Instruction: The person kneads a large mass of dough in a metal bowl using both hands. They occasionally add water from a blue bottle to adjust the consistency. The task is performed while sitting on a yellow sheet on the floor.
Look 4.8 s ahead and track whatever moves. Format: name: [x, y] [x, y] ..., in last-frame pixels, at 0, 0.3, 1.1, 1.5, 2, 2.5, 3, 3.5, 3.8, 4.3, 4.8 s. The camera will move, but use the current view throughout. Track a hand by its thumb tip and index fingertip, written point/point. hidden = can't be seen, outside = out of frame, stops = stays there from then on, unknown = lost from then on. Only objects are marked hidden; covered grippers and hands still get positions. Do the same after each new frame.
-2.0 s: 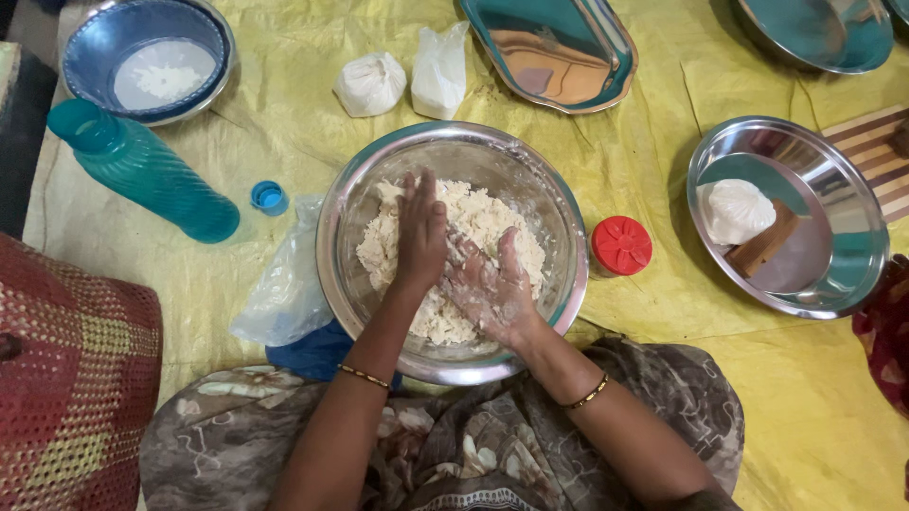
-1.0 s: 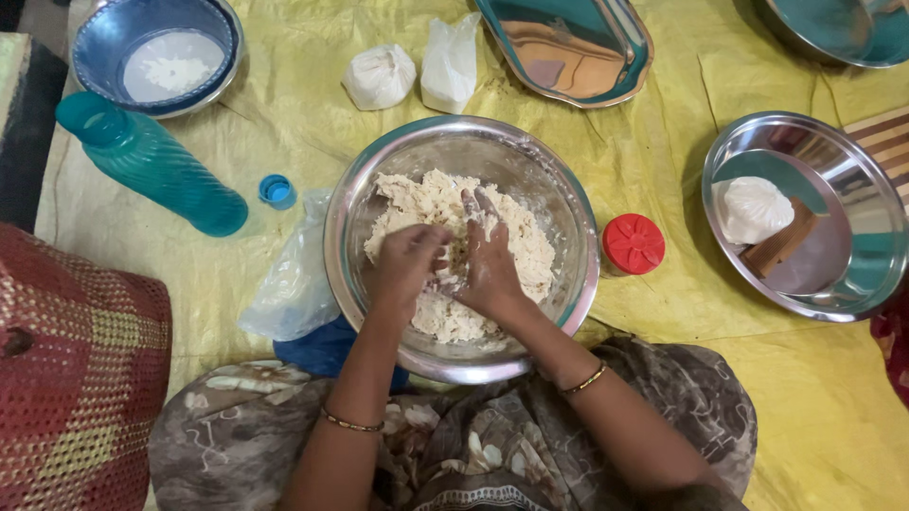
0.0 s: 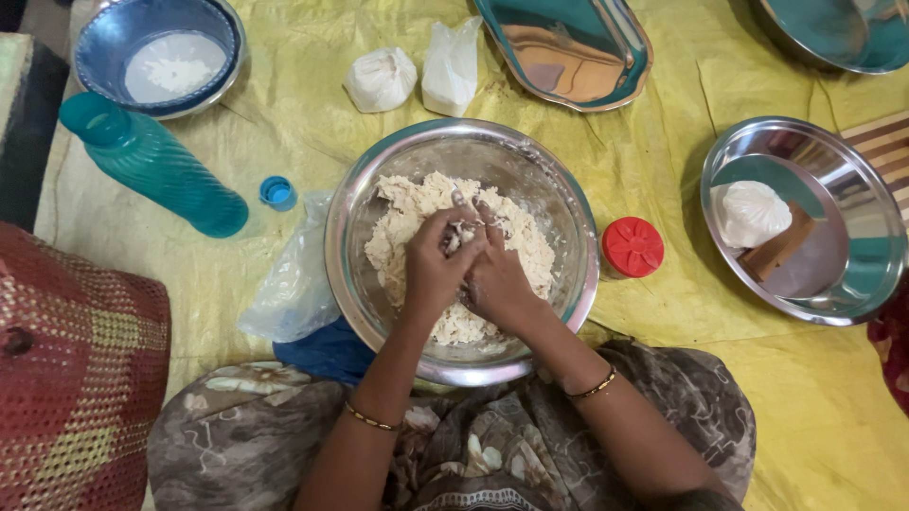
left hand: [479, 239]/[469, 217] [425, 215]/[427, 213] [446, 211]/[442, 212] [421, 201]/[431, 213] [490, 255]/[494, 255] [459, 230]/[469, 222] [453, 279]/[442, 270] [541, 315]/[511, 248] [484, 273]/[443, 222] [529, 290]/[515, 225] [520, 271]/[476, 201]
right hand: [470, 276]/[462, 260] [460, 286]/[447, 256] [447, 300]/[433, 291] [518, 223]/[459, 196] [571, 205]/[497, 176] [555, 206]/[500, 178] [568, 187]/[510, 175] [561, 205]/[496, 180] [582, 200]/[513, 172] [573, 208]/[508, 190] [547, 215]/[484, 196]

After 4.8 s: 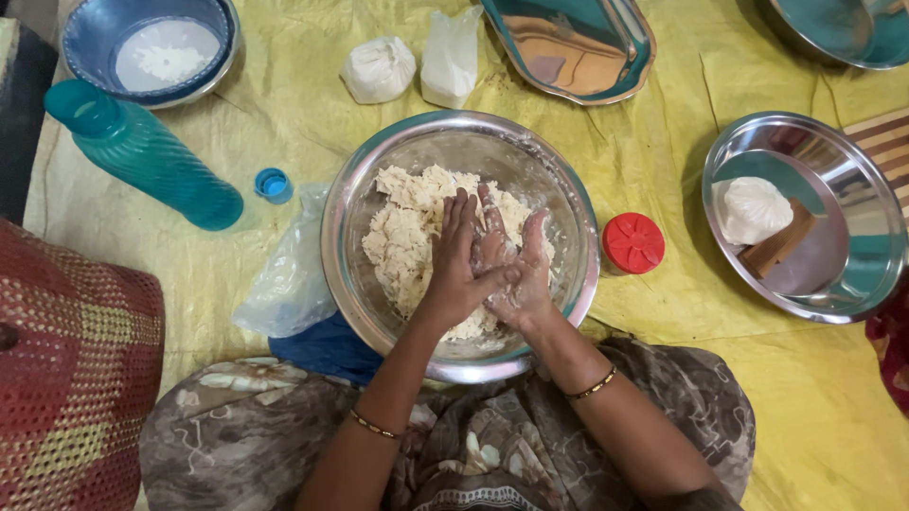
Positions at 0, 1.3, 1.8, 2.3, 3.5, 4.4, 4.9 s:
left hand: [515, 271]/[471, 200] [495, 271]/[488, 260] [507, 277]/[496, 252] [455, 251]/[479, 246] [448, 234]/[462, 233] [484, 255]/[453, 233] [447, 196]/[400, 163]
right hand: [543, 214]/[479, 194] [555, 215]/[500, 188] [563, 214]/[499, 183] [550, 228]/[491, 193] [466, 250]/[450, 223] [448, 246]/[464, 207] [432, 290]/[426, 261]

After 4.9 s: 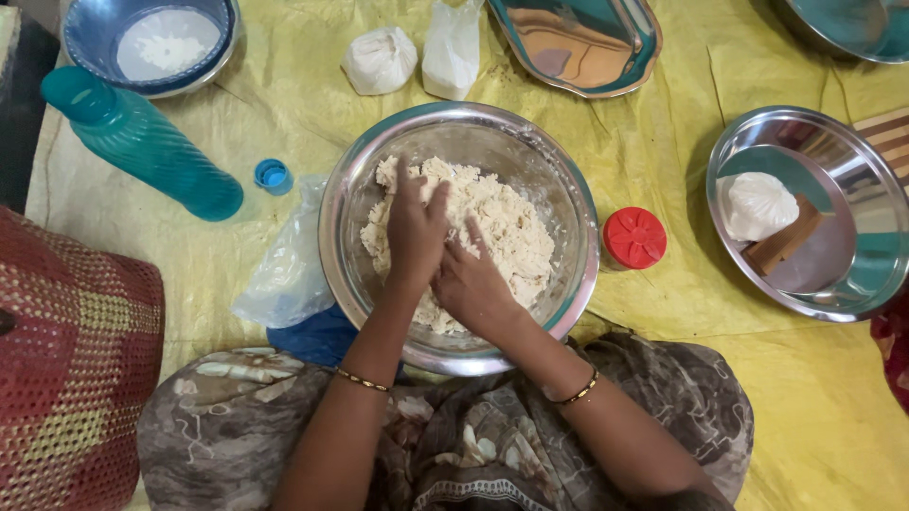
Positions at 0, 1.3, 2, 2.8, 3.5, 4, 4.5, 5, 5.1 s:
left hand: [452, 188]/[405, 154] [451, 218]/[451, 213] [414, 195]/[375, 168] [421, 177]/[418, 157] [439, 278]/[447, 208] [439, 222]/[439, 178] [387, 290]/[434, 241] [414, 219]/[413, 210] [406, 194]/[398, 182]
right hand: [435, 283]/[429, 254] [422, 298]/[415, 292] [530, 185]/[537, 182] [496, 170]/[495, 158] [483, 272]/[457, 220] [487, 211]/[467, 172] [503, 286]/[466, 263] [511, 182]/[521, 159] [512, 181]/[523, 165]

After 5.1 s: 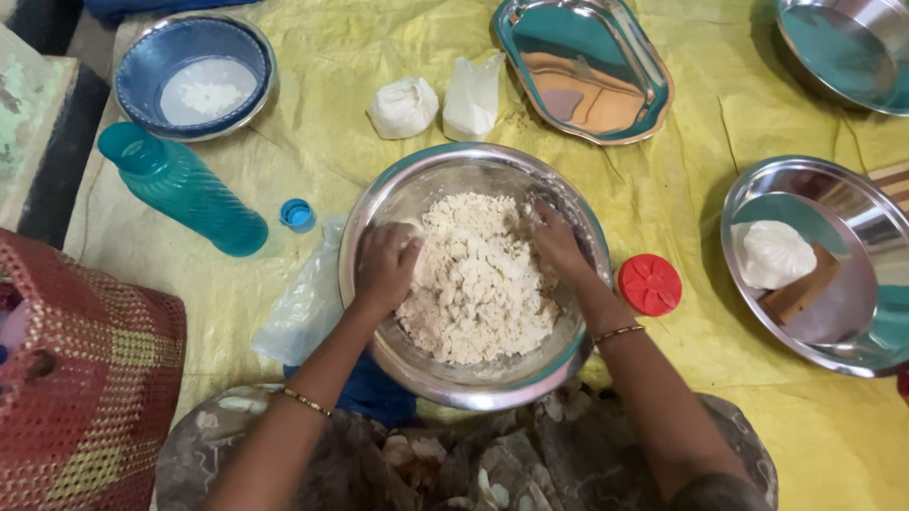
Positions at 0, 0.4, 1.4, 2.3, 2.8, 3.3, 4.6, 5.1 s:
crumbly pale dough: [474, 280] [469, 280] [476, 312] [481, 297] [482, 298] [472, 296] [476, 275] [477, 262]
left hand: [423, 238]/[415, 225] [432, 188]/[437, 194] [472, 304]/[465, 254] [417, 326]/[451, 282] [447, 272]/[398, 247] [434, 225]/[437, 218] [448, 258]/[456, 229] [420, 293]/[471, 279]
right hand: [526, 224]/[537, 208] [473, 191]/[480, 223] [490, 312]/[477, 269] [508, 354]/[463, 336] [533, 251]/[554, 238] [489, 229]/[499, 215] [502, 261]/[488, 214] [534, 297]/[488, 286]

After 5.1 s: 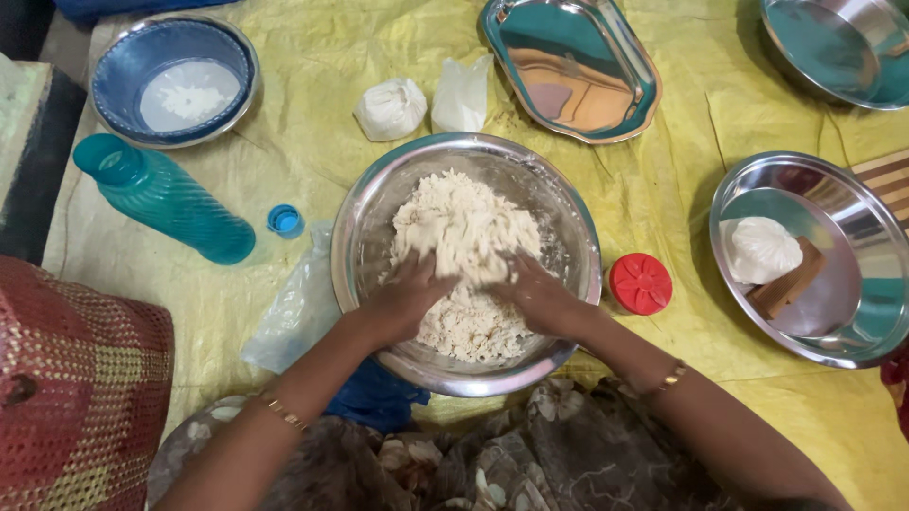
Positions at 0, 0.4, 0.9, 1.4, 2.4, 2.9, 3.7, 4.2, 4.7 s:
crumbly pale dough: [466, 261] [470, 265] [465, 283] [472, 315] [469, 286] [466, 301] [464, 287] [472, 290] [470, 292]
left hand: [409, 294]/[460, 279] [419, 215]/[392, 193] [434, 181]/[441, 187] [446, 341]/[465, 258] [443, 247]/[455, 203] [413, 341]/[416, 289] [451, 336]/[437, 288] [473, 251]/[451, 188] [433, 280]/[463, 232]
right hand: [525, 295]/[478, 284] [528, 218]/[540, 195] [474, 194]/[476, 193] [493, 332]/[484, 263] [505, 236]/[494, 184] [534, 357]/[528, 294] [487, 345]/[502, 284] [498, 277]/[517, 204] [497, 306]/[477, 238]

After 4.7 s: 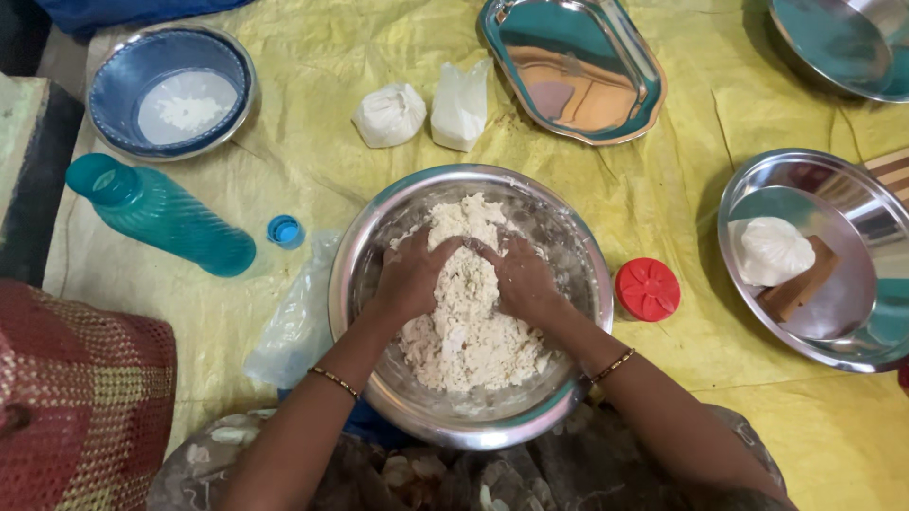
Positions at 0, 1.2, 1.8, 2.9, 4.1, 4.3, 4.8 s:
crumbly pale dough: [469, 297] [470, 292] [467, 291] [470, 297] [466, 295] [465, 299] [469, 274]
left hand: [431, 286]/[460, 237] [427, 310]/[440, 307] [418, 226]/[399, 221] [451, 380]/[462, 304] [419, 286]/[452, 239] [415, 306]/[437, 261] [471, 342]/[422, 299]
right hand: [496, 310]/[475, 242] [530, 309]/[517, 289] [502, 229]/[524, 211] [498, 361]/[479, 318] [492, 296]/[468, 257] [507, 311]/[480, 275] [486, 353]/[525, 297]

